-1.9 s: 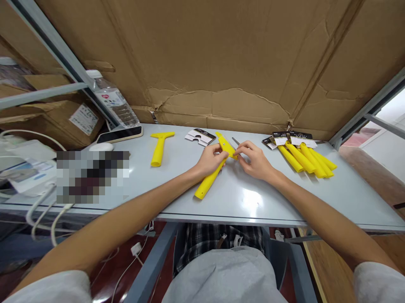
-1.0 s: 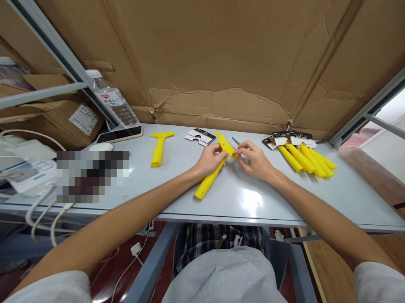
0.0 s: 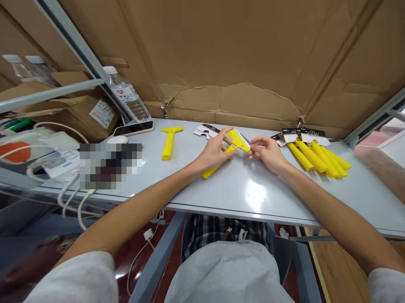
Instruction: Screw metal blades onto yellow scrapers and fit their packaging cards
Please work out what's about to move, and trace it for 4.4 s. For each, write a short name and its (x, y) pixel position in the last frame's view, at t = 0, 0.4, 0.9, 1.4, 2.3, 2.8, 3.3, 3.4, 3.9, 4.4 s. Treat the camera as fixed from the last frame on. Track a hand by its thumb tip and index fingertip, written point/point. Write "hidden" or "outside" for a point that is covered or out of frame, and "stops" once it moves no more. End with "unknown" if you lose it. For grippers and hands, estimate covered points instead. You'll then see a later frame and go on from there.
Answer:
yellow scraper with metal blade: (225, 154) (226, 148) (226, 155) (230, 161) (225, 150) (225, 152) (230, 163) (229, 165) stops
left hand: (237, 153)/(234, 128) (233, 149)/(239, 140) (238, 147)/(241, 138) (245, 156)/(245, 143) (232, 140)/(228, 133) (234, 143)/(230, 135) (246, 154)/(243, 146) (248, 156)/(244, 147) stops
right hand: (247, 146)/(252, 142) (252, 147)/(250, 144) (252, 145)/(250, 139) (246, 148)/(244, 141) (254, 148)/(248, 149) (254, 151)/(250, 155) (248, 146)/(246, 146) stops

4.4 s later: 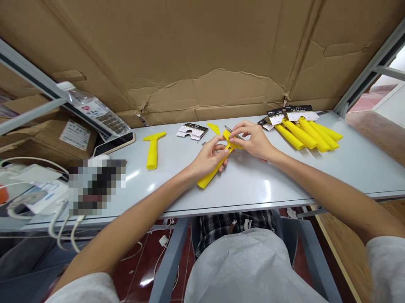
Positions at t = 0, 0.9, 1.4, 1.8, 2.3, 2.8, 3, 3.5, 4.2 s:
yellow scraper with metal blade: (216, 163) (214, 155) (214, 152) (213, 152) (215, 156) stops
red-handled screwdriver: (256, 151) (256, 151) (252, 147) (255, 113) (270, 104) (268, 106) stops
left hand: (234, 149)/(231, 142) (225, 142)/(222, 137) (221, 141)/(218, 136) (220, 140)/(217, 134) (224, 144)/(221, 139) stops
right hand: (231, 139)/(228, 138) (239, 133)/(239, 130) (246, 155)/(249, 141) (254, 109)/(260, 107) (279, 83)/(281, 70) (276, 89)/(277, 74) (274, 91)/(278, 76) (276, 89)/(278, 81) (276, 91)/(279, 73)

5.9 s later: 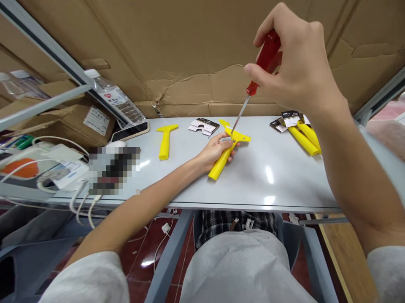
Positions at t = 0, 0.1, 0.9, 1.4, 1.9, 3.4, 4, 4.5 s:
red-handled screwdriver: (252, 88) (249, 89) (257, 94) stops
right hand: (257, 73)/(254, 47) (256, 72)/(247, 41) (263, 71)/(260, 63) (267, 78)/(251, 55) (273, 84)/(250, 47) (273, 90)/(250, 54) (272, 86)/(251, 59) (268, 89)/(254, 56)

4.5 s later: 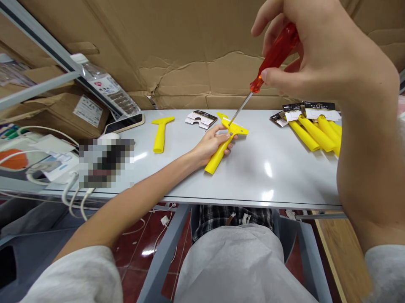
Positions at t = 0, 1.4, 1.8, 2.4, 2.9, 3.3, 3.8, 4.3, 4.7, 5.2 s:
right hand: (268, 75)/(254, 35) (262, 78)/(253, 42) (266, 75)/(251, 36) (264, 74)/(256, 51) (254, 78)/(254, 52) (264, 82)/(248, 55) (262, 78)/(256, 47) (259, 77)/(253, 54) (253, 74)/(250, 52) (260, 78)/(248, 48)

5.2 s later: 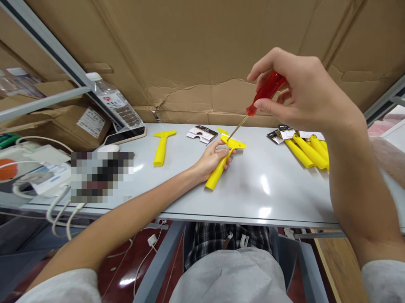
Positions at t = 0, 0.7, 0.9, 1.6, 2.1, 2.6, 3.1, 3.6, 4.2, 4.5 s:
yellow scraper with metal blade: (221, 164) (221, 164) (221, 164) (220, 164) (220, 164) (221, 165) (221, 165) (221, 158) (228, 155) (230, 156)
red-handled screwdriver: (252, 109) (252, 109) (255, 109) (252, 110) (255, 109) (256, 112) (261, 114) (285, 143) (271, 152) hidden
left hand: (234, 150)/(229, 145) (235, 151)/(230, 145) (235, 151)/(231, 145) (234, 151)/(231, 145) (233, 151)/(231, 145) (234, 151)/(231, 145) (233, 151)/(231, 146) (228, 144)/(226, 138) stops
right hand: (260, 107)/(252, 86) (257, 105)/(252, 86) (250, 105)/(255, 82) (251, 107)/(252, 77) (257, 103)/(254, 80) (253, 106)/(255, 88) (260, 115)/(268, 101) (298, 151)/(305, 145) (276, 156)/(285, 153) (228, 162)/(236, 157)

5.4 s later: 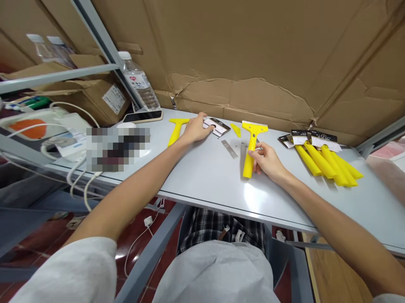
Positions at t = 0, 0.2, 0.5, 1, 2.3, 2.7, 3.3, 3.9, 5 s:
yellow scraper with metal blade: (251, 147) (252, 148) (251, 149) (250, 150) (295, 129) (275, 135) (265, 133) (267, 137) (244, 150)
black and white packaging card: (216, 126) (219, 127) (219, 125) (221, 127) (248, 151) (252, 144) (249, 145) (255, 141) (236, 124)
left hand: (214, 130)/(209, 119) (214, 129)/(210, 118) (215, 128)/(210, 117) (216, 129)/(210, 120) (240, 152)/(239, 149) (248, 146)/(239, 142) (252, 152)/(249, 144) (250, 152)/(248, 146) (235, 127)/(233, 127)
right hand: (244, 152)/(252, 151) (244, 152)/(252, 151) (245, 153)/(251, 151) (243, 154)/(251, 152) (282, 123)/(291, 134) (264, 135)/(269, 138) (263, 134)/(261, 143) (260, 141)/(261, 140) (252, 157)/(254, 156)

